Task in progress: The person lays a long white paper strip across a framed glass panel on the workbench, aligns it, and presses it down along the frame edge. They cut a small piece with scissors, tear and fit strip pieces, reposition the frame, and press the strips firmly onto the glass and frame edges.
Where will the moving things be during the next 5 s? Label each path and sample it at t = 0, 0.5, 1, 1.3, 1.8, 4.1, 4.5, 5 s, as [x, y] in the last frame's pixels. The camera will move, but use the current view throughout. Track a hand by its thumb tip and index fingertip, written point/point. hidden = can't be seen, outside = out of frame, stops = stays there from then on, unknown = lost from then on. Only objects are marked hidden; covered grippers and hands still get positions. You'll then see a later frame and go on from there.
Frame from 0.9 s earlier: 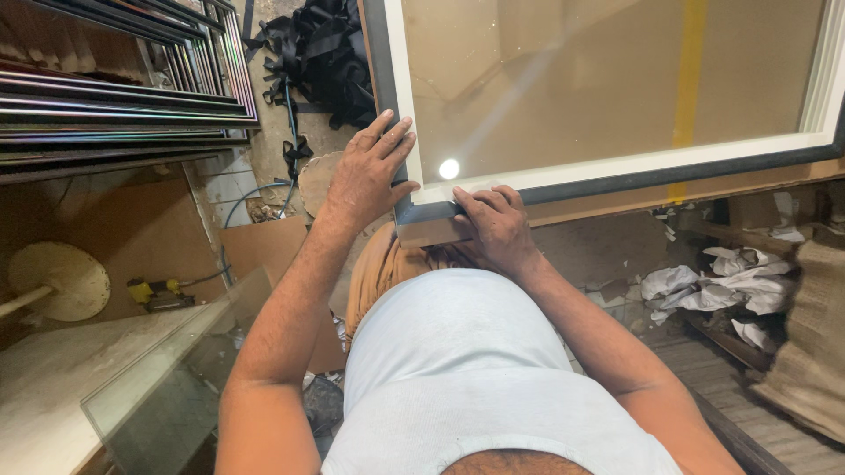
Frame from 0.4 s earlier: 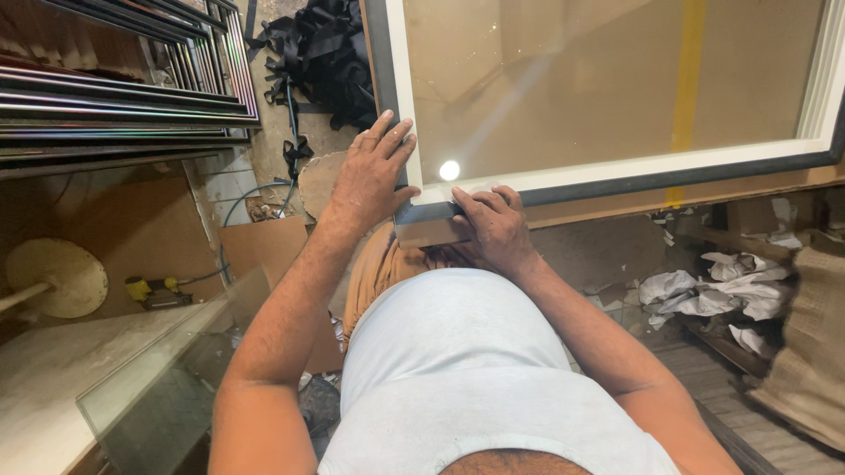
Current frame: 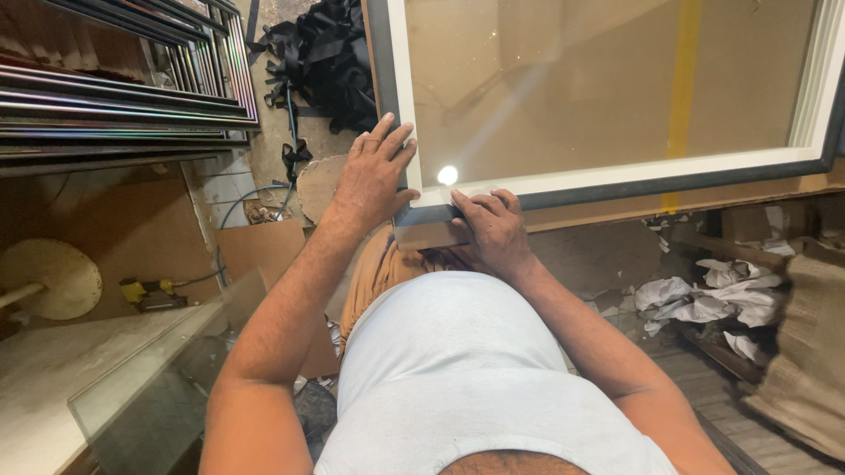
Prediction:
small piece of clear tape: hidden [445, 197] [420, 180] [418, 181] [428, 185] hidden hidden hidden
left hand: [416, 200]/[412, 144] [414, 194]/[410, 142] [415, 192]/[409, 140] [413, 191]/[408, 140] [413, 191]/[409, 139] [500, 112]/[480, 100] [479, 89]/[459, 83] outside
right hand: [454, 220]/[453, 192] [443, 199]/[440, 191] [417, 192]/[421, 160] [414, 192]/[415, 161] [425, 196]/[454, 162] outside outside outside

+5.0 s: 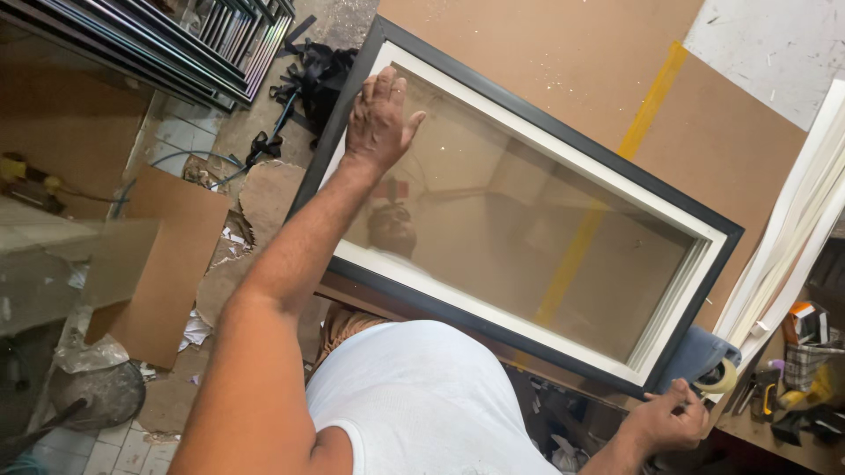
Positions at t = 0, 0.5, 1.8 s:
small piece of clear tape: [685, 397] [541, 190] [389, 46]
left hand: [425, 113]/[402, 72] [436, 121]/[399, 60] [432, 112]/[387, 40]
right hand: [687, 375]/[682, 380] [554, 174]/[549, 174] [390, 30]/outside

